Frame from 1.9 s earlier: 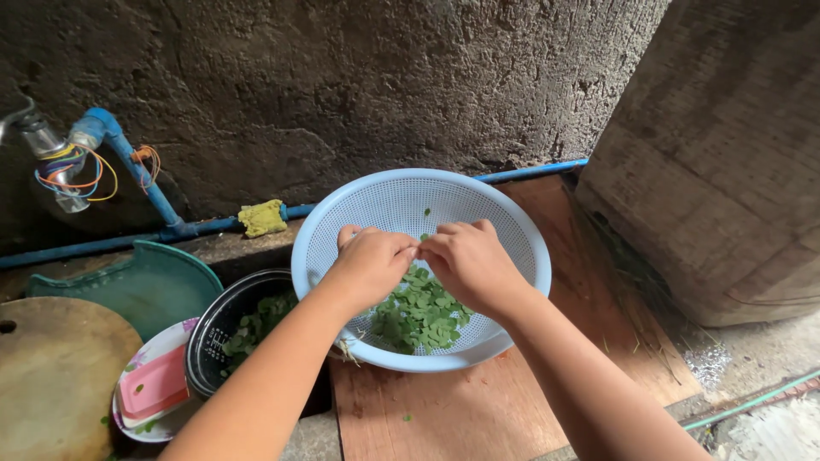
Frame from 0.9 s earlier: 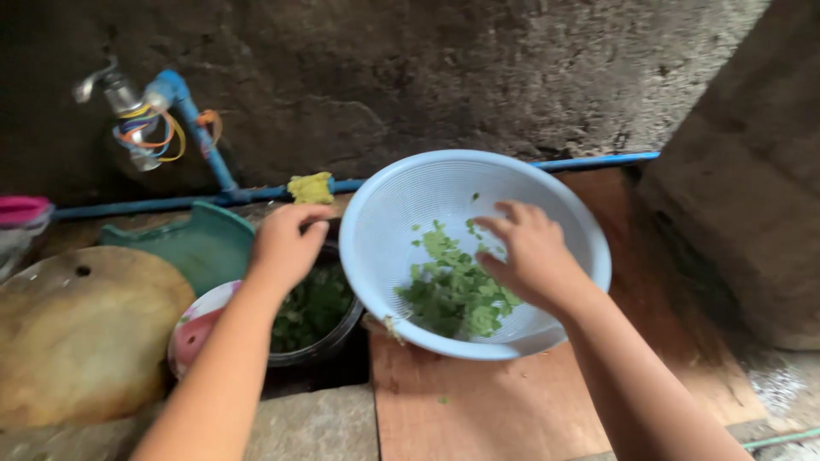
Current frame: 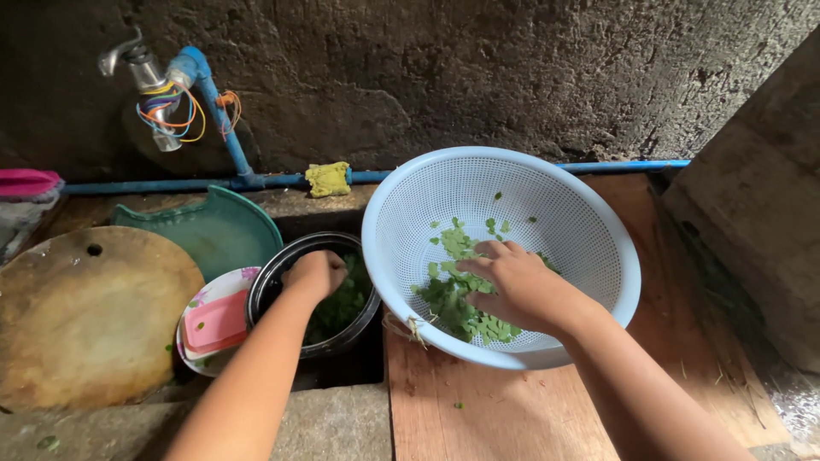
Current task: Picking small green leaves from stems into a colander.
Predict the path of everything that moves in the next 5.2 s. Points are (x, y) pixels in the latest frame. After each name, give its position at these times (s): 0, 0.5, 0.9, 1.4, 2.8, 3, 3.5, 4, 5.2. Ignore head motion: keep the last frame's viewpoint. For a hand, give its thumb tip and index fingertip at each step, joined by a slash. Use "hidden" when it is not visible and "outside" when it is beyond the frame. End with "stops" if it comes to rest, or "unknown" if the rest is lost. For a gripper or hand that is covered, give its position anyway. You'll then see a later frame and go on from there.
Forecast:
leafy green sprig: hidden hidden (336, 232) (477, 247) hidden hidden hidden hidden hidden
leafy green sprig: hidden hidden hidden hidden hidden hidden hidden (317, 282) (491, 239)
left hand: (345, 275)/(340, 270) (349, 267)/(348, 267) (327, 192)/(321, 189) (484, 197)/(478, 193) (483, 220)/(487, 204) (419, 187)/(425, 179) (317, 270)/(324, 263) (313, 277)/(305, 276) (449, 225)/(452, 187)
right hand: (471, 301)/(456, 264) (470, 301)/(454, 264) (464, 279)/(454, 253) (480, 215)/(481, 203) (646, 221)/(649, 208) (641, 246)/(671, 237) (486, 278)/(479, 244) (487, 284)/(477, 244) (508, 226)/(500, 218)

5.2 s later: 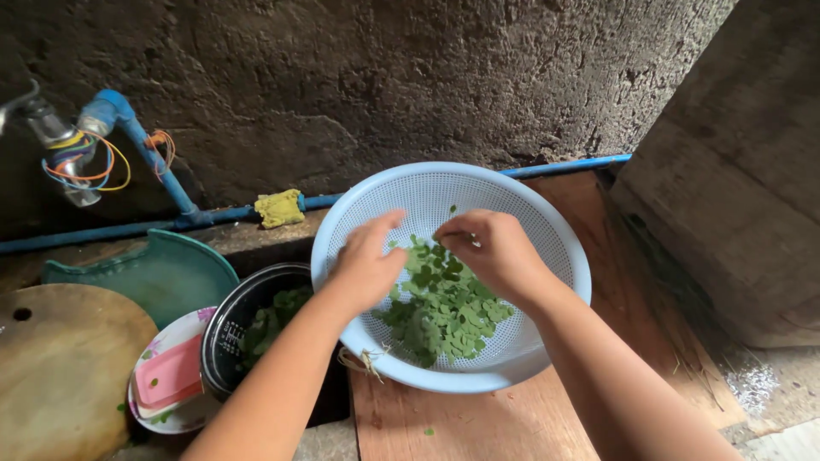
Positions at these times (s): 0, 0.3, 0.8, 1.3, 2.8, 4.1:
leafy green sprig: (433, 260) (431, 243) (467, 208) (448, 234) hidden hidden
left hand: (393, 248)/(392, 210) (435, 240)/(442, 243) (424, 256)/(426, 262) (439, 257)/(439, 259) (339, 243)/(342, 230) (280, 308)/(279, 305)
right hand: (448, 245)/(440, 237) (440, 236)/(435, 229) (470, 215)/(469, 208) (456, 235)/(454, 227) (609, 252)/(629, 237) (420, 316)/(417, 295)

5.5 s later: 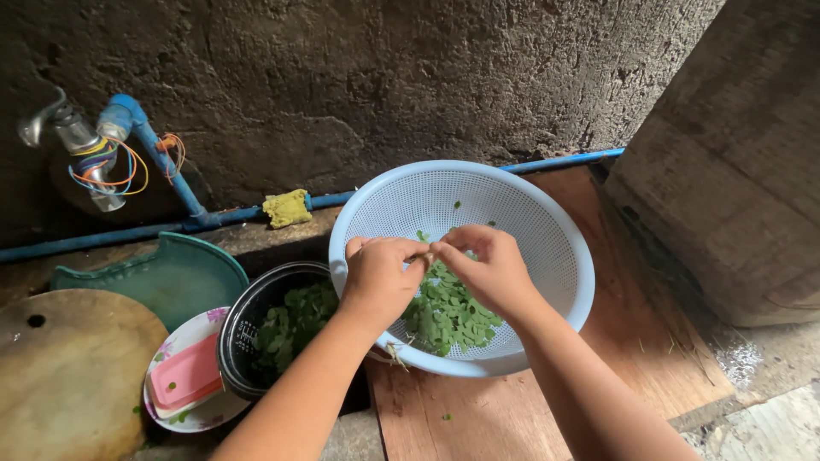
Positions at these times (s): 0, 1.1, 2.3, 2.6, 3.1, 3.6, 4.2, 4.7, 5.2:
leafy green sprig: hidden hidden hidden hidden hidden hidden (335, 255) (420, 250) (435, 243)
left hand: (430, 260)/(430, 254) (429, 266)/(426, 271) (425, 262)/(424, 269) (375, 230)/(375, 220) (271, 320)/(268, 329) (290, 317)/(281, 313) (321, 220)/(324, 223) (413, 229)/(409, 225) (421, 231)/(406, 239)
right hand: (442, 248)/(440, 249) (453, 254)/(452, 247) (445, 262)/(441, 246) (555, 227)/(556, 216) (467, 253)/(467, 227) (425, 279)/(418, 257) (367, 273)/(362, 251) (428, 261)/(427, 260) (447, 252)/(450, 244)

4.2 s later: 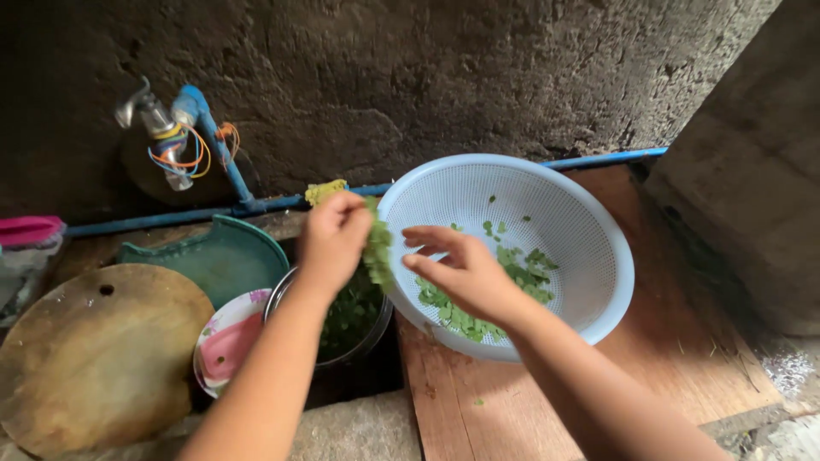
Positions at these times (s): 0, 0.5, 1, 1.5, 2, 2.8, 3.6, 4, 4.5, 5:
leafy green sprig: (377, 246) (459, 244) (475, 237) (463, 242) hidden hidden hidden hidden hidden hidden
leafy green sprig: hidden hidden hidden hidden hidden hidden hidden (328, 303) (318, 297) (359, 267)
left hand: (366, 212)/(368, 215) (454, 223)/(449, 219) (461, 225)/(445, 233) (459, 231)/(448, 237) (441, 223)/(431, 230) (368, 222)/(369, 216) (308, 306)/(310, 306) (307, 301)/(300, 296) (307, 270)/(310, 265) (360, 229)/(359, 224)
right hand: (409, 262)/(404, 242) (467, 254)/(466, 254) (486, 246)/(489, 239) (454, 250)/(456, 228) (484, 251)/(478, 245) (642, 241)/(658, 231) (466, 287)/(456, 266) (475, 281)/(469, 261) (448, 277)/(440, 259) (419, 268)/(412, 245)

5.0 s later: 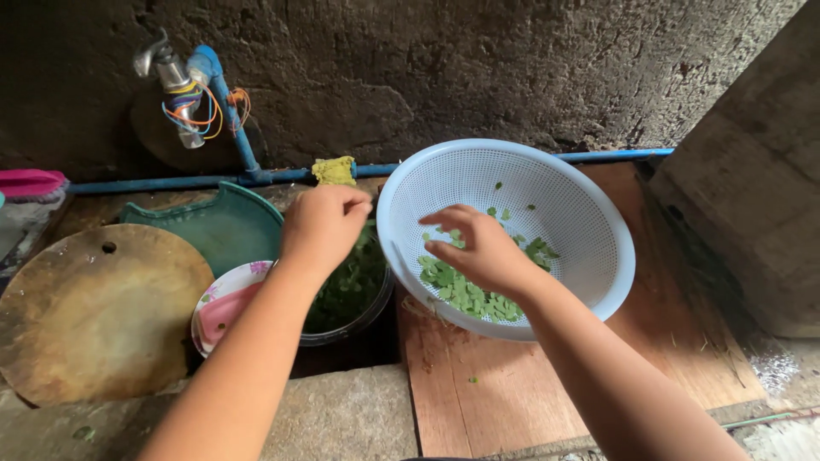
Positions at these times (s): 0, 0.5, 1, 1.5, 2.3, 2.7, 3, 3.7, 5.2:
leafy green sprig: (364, 243) (458, 229) (464, 224) hidden hidden hidden hidden hidden hidden
leafy green sprig: hidden hidden hidden hidden hidden hidden (344, 265) (430, 213) (469, 219)
left hand: (367, 205)/(366, 200) (455, 205)/(450, 202) (463, 198)/(453, 201) (467, 202)/(459, 204) (337, 255)/(338, 251) (344, 262)/(340, 262) (339, 250)/(339, 249) (436, 180)/(428, 175) (466, 233)/(467, 232)
right hand: (425, 247)/(418, 224) (470, 222)/(467, 210) (476, 216)/(477, 210) (503, 225)/(499, 204) (526, 235)/(529, 206) (490, 250)/(486, 223) (487, 251)/(484, 225) (441, 209)/(440, 183) (477, 212)/(470, 203)

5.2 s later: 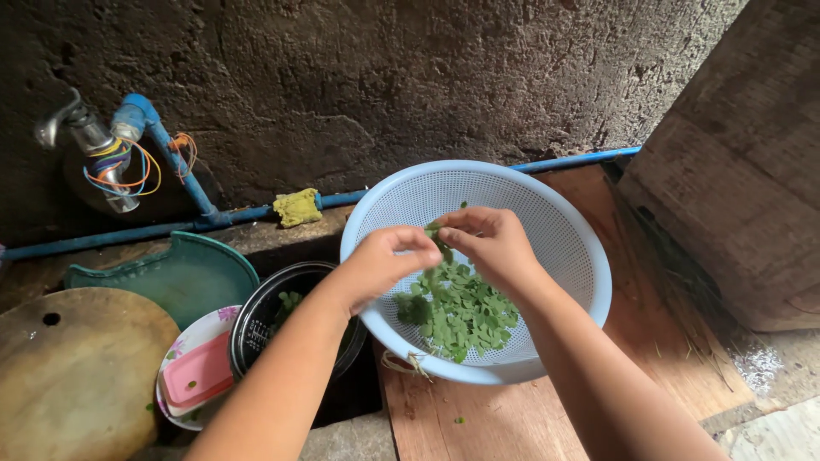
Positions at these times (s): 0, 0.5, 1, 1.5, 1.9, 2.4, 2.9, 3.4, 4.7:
leafy green sprig: (438, 243) (419, 236) (405, 244) (469, 252) (490, 259) (486, 257) hidden hidden hidden
left hand: (436, 258)/(437, 256) (427, 230)/(429, 231) (403, 240)/(396, 212) (459, 266)/(453, 253) (489, 267)/(482, 267) (483, 260)/(479, 267) (471, 272)/(466, 236) (481, 261)/(480, 270) (305, 309)/(303, 292)
right hand: (445, 236)/(438, 226) (433, 244)/(440, 240) (583, 223)/(603, 193) (505, 258)/(499, 247) (503, 273)/(493, 251) (528, 264)/(515, 246) (527, 253)/(521, 251) (581, 229)/(577, 226) (468, 313)/(453, 301)

